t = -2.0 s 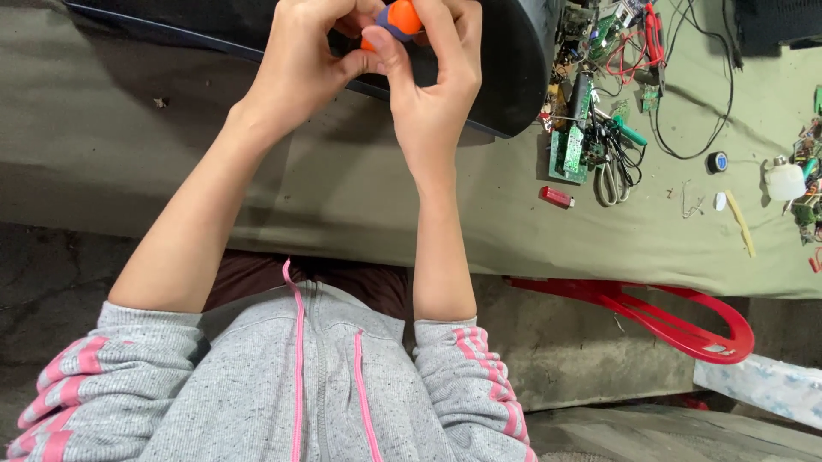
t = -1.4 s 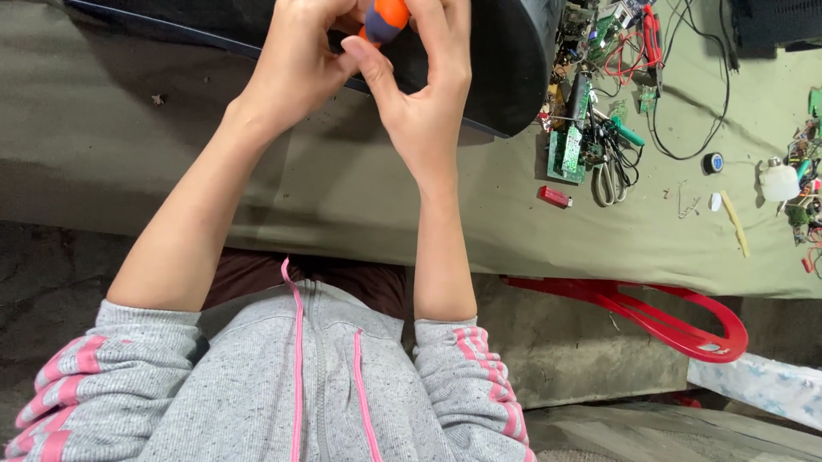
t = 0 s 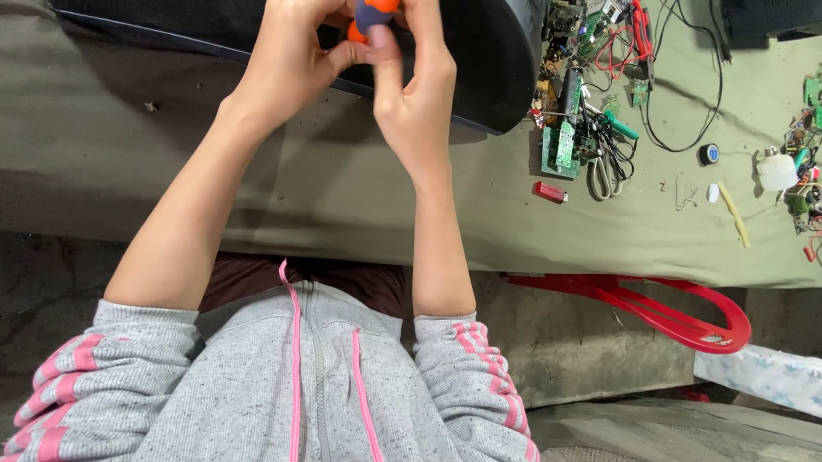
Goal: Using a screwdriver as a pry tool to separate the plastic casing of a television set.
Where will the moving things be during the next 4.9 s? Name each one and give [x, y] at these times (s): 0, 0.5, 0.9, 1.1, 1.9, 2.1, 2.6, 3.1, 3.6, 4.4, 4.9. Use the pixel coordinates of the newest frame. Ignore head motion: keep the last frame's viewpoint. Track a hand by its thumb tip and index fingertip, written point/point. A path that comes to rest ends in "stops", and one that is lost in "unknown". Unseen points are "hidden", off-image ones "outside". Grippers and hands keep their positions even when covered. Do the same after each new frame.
left hand: [367, 53]/[368, 24] [353, 58]/[378, 7] [362, 54]/[373, 11] [363, 60]/[378, 12] [370, 57]/[367, 25] [358, 50]/[380, 12] [381, 65]/[366, 31] [355, 53]/[366, 33] [370, 64]/[368, 29] [360, 54]/[379, 22] [372, 58]/[375, 28]
right hand: [365, 34]/outside [373, 28]/outside [342, 34]/outside [359, 34]/outside [357, 30]/outside [374, 31]/outside [347, 34]/outside [379, 31]/outside [362, 29]/outside [348, 39]/outside [365, 31]/outside

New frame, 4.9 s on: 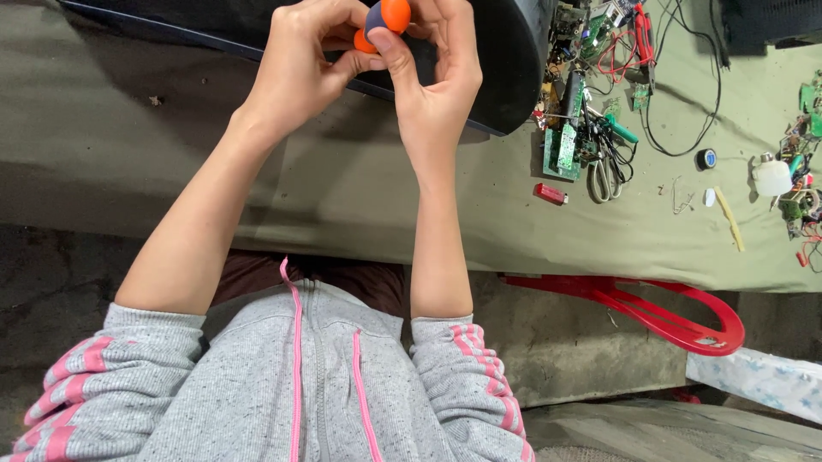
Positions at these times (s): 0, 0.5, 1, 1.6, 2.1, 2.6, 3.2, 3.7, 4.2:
right hand: [370, 34]/outside [374, 37]/outside [376, 40]/outside [352, 37]/[382, 0] [372, 44]/outside [352, 41]/[395, 17] [362, 42]/[387, 2] [361, 41]/[389, 8] [369, 43]/[391, 9]

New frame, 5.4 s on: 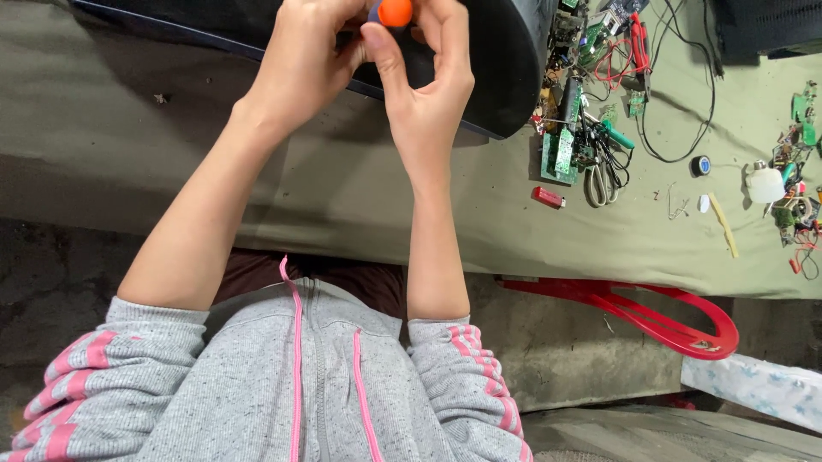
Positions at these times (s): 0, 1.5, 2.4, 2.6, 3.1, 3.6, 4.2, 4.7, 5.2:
orange and blue screwdriver: [380, 17] [391, 26] stops
left hand: [363, 44]/[373, 22] [382, 65]/[384, 16] [387, 57]/[381, 17] [392, 64]/[383, 28] [373, 61]/[400, 8] [388, 59]/[394, 22] [388, 64]/[391, 21] [387, 67]/[388, 25] [387, 62]/[385, 32]
right hand: [365, 34]/outside [384, 28]/outside [390, 38]/outside [378, 33]/outside [402, 37]/outside [374, 30]/outside [401, 31]/outside [389, 29]/outside [380, 21]/outside

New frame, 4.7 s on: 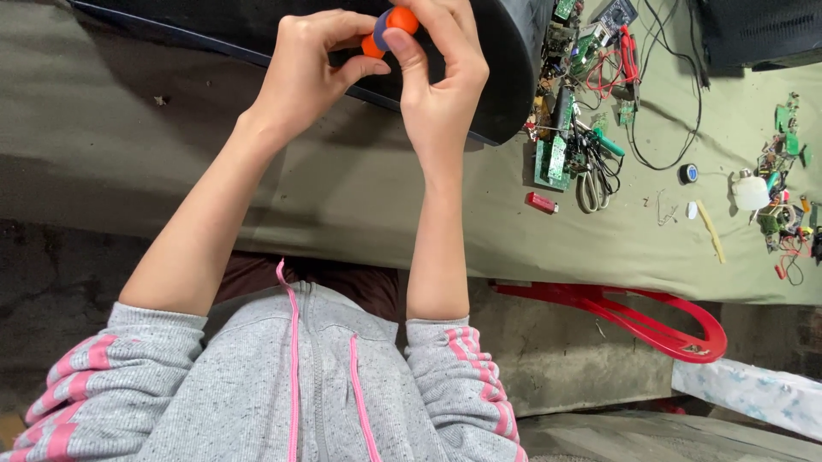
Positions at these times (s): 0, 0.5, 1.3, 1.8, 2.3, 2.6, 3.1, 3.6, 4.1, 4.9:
left hand: [383, 69]/[384, 28] [384, 64]/[381, 35] [367, 59]/[366, 27] [379, 62]/[384, 14] [383, 70]/[375, 36] [369, 63]/[387, 16] [375, 71]/[379, 25] [374, 68]/[383, 36] [384, 76]/[377, 32] [387, 75]/[372, 34]
right hand: [386, 31]/outside [376, 24]/outside [375, 27]/[398, 2] [406, 33]/outside [367, 36]/[388, 5] [393, 36]/[410, 2] [361, 43]/[387, 17] [384, 53]/[377, 19] [366, 45]/[387, 13] [356, 39]/[372, 17]

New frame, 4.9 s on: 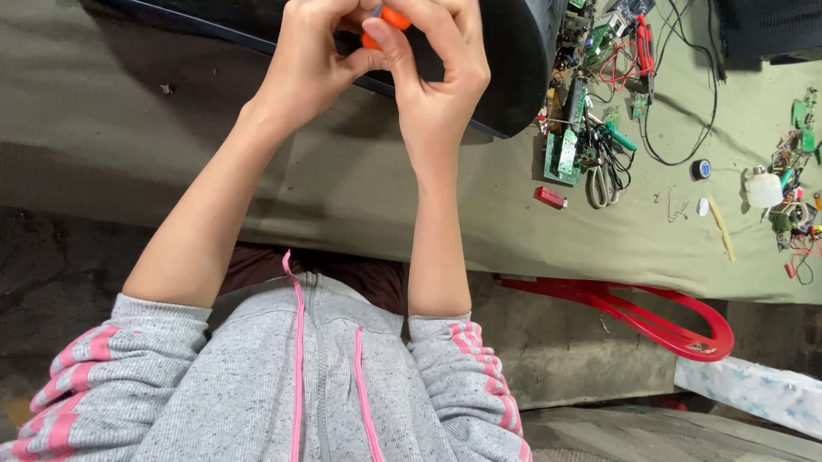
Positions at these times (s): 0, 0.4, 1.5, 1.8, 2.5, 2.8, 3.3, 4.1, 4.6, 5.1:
orange and blue screwdriver: [381, 22] [381, 21] [378, 27] [380, 31] [365, 30] [372, 27] [371, 27] [384, 27] [383, 28] [374, 37]
left hand: [397, 63]/[383, 19] [381, 56]/[388, 20] [375, 58]/[388, 31] [367, 53]/[388, 22] [386, 70]/[373, 20] [367, 55]/[382, 19] [386, 64]/[365, 28] [376, 70]/[383, 30] [366, 57]/[383, 22] [383, 71]/[382, 33]
right hand: [367, 24]/[385, 1] [398, 31]/outside [375, 41]/[388, 6] [393, 42]/[385, 5] [375, 41]/[382, 1] [385, 38]/outside [368, 35]/[392, 1] [368, 32]/outside [365, 47]/[401, 7] [391, 47]/[388, 13]

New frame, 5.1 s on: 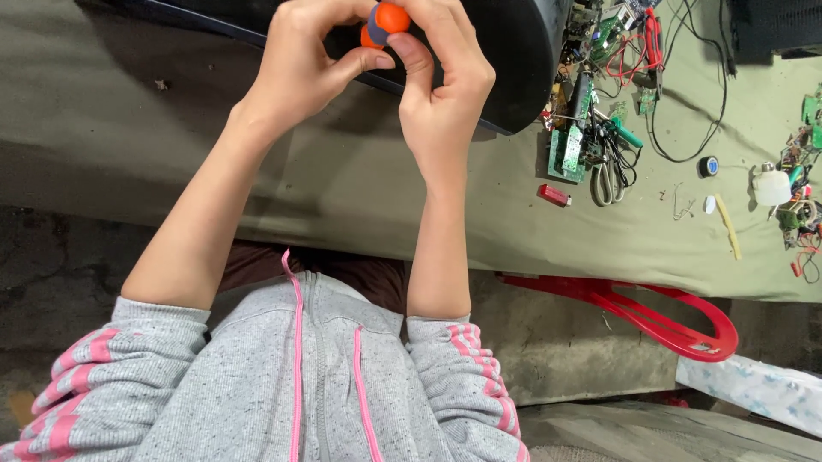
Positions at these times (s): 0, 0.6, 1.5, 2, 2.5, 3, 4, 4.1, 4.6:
orange and blue screwdriver: [378, 27] [374, 31] [387, 32] [383, 23] [385, 29] [383, 29] [476, 77] [494, 101] [409, 132]
left hand: [387, 62]/[386, 23] [383, 63]/[376, 30] [386, 58]/[381, 28] [376, 46]/[385, 27] [390, 51]/[378, 17] [384, 57]/[385, 35] [326, 82]/[344, 49] [326, 98]/[353, 55] [340, 109]/[350, 55]
right hand: [394, 38]/[391, 2] [353, 48]/[374, 0] [355, 38]/[387, 9] [398, 43]/outside [363, 39]/[394, 0] [401, 44]/[405, 0] [518, 80]/[537, 32] [548, 106]/[558, 54] [385, 112]/[390, 83]

